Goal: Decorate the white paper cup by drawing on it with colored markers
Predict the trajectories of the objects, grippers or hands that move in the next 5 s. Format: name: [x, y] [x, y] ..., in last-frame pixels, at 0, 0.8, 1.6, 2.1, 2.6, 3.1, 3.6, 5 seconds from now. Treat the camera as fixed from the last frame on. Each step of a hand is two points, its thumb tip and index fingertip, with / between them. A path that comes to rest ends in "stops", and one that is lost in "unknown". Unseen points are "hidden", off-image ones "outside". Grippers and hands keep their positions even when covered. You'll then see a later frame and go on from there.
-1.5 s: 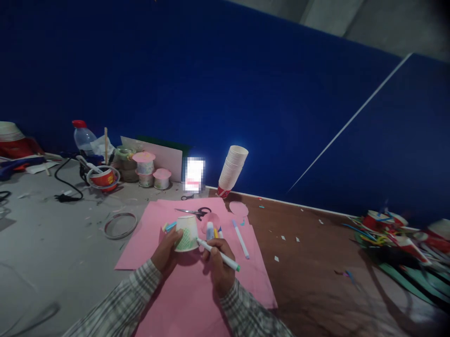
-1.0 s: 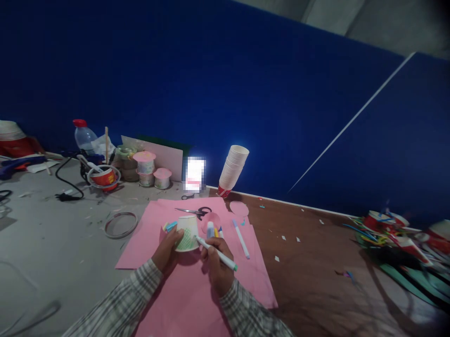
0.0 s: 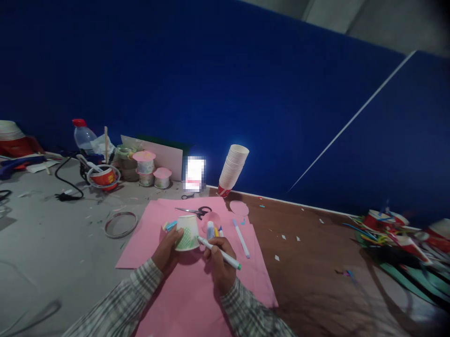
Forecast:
white marker with green end: [219, 253] [219, 255] [219, 263] [218, 263] [219, 260] [219, 260] [220, 257] [226, 254]
right hand: [213, 246]/[208, 245] [212, 249]/[207, 247] [211, 254]/[208, 240] [210, 254]/[202, 247] [212, 250]/[206, 246] [211, 252]/[205, 250] [214, 248]/[208, 248] [219, 245]/[216, 232]

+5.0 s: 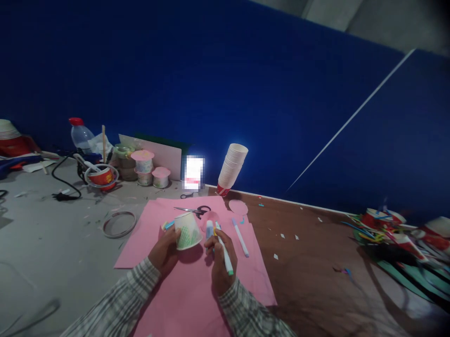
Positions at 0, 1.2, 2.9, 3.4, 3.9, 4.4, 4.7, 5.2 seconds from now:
white marker with green end: [225, 254] [215, 251] hidden [215, 260] stops
left hand: [181, 230]/[184, 224] [177, 228]/[193, 223] [181, 227]/[184, 221] stops
right hand: [218, 244]/[215, 231] [206, 250]/[208, 233] unknown

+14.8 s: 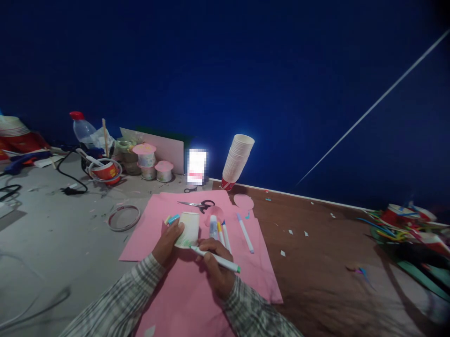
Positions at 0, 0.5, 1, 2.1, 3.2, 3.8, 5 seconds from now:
white marker with green end: [216, 258] [218, 257] [217, 258] [218, 256] [221, 256] [223, 265] [223, 247]
left hand: [185, 224]/[189, 219] [183, 222]/[189, 220] [182, 222]/[189, 221] [175, 220]/[189, 219] [173, 218]/[191, 219] [170, 216]/[191, 219] unknown
right hand: [206, 253]/[200, 251] [208, 252]/[202, 248] [208, 251]/[202, 248] [208, 250]/[203, 246] [211, 248]/[205, 247] [210, 250]/[205, 237] [221, 241]/[212, 229]

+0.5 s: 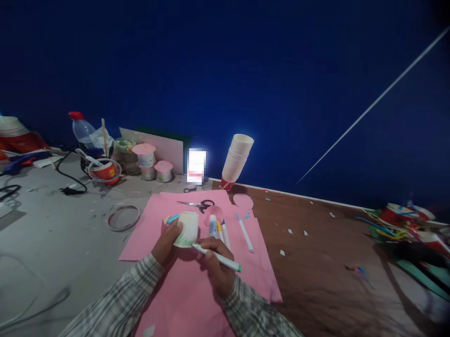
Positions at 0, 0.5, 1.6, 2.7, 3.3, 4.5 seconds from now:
white marker with green end: [217, 256] [217, 257] [217, 256] [220, 255] [222, 265] [223, 246]
left hand: [182, 222]/[189, 220] [182, 222]/[189, 220] [175, 219]/[188, 218] [173, 218]/[190, 219] [170, 216]/[191, 218] unknown
right hand: [208, 252]/[201, 247] [207, 250]/[201, 248] [208, 250]/[202, 246] [210, 248]/[204, 246] [209, 249]/[205, 236] [220, 241]/[211, 229]

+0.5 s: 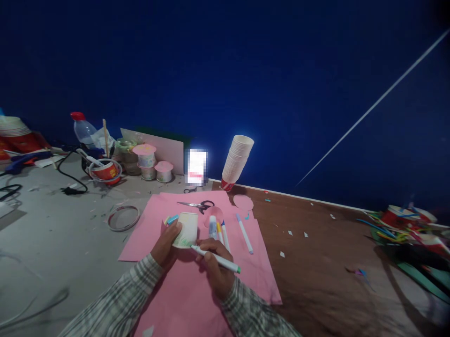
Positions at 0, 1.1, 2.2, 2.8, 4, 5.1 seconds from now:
white paper cup with green drawing: [186, 230] [187, 229] [187, 229] [186, 228] hidden [194, 223]
white marker with green end: [216, 258] [216, 257] [219, 257] [222, 266] [222, 247] [223, 250]
left hand: [181, 223]/[188, 221] [174, 220]/[188, 219] [172, 219]/[190, 219] [169, 217]/[190, 219] unknown
right hand: [207, 252]/[201, 249] [207, 251]/[201, 247] [209, 249]/[204, 247] [208, 250]/[204, 237] [219, 242]/[210, 230] [215, 240]/[209, 237]

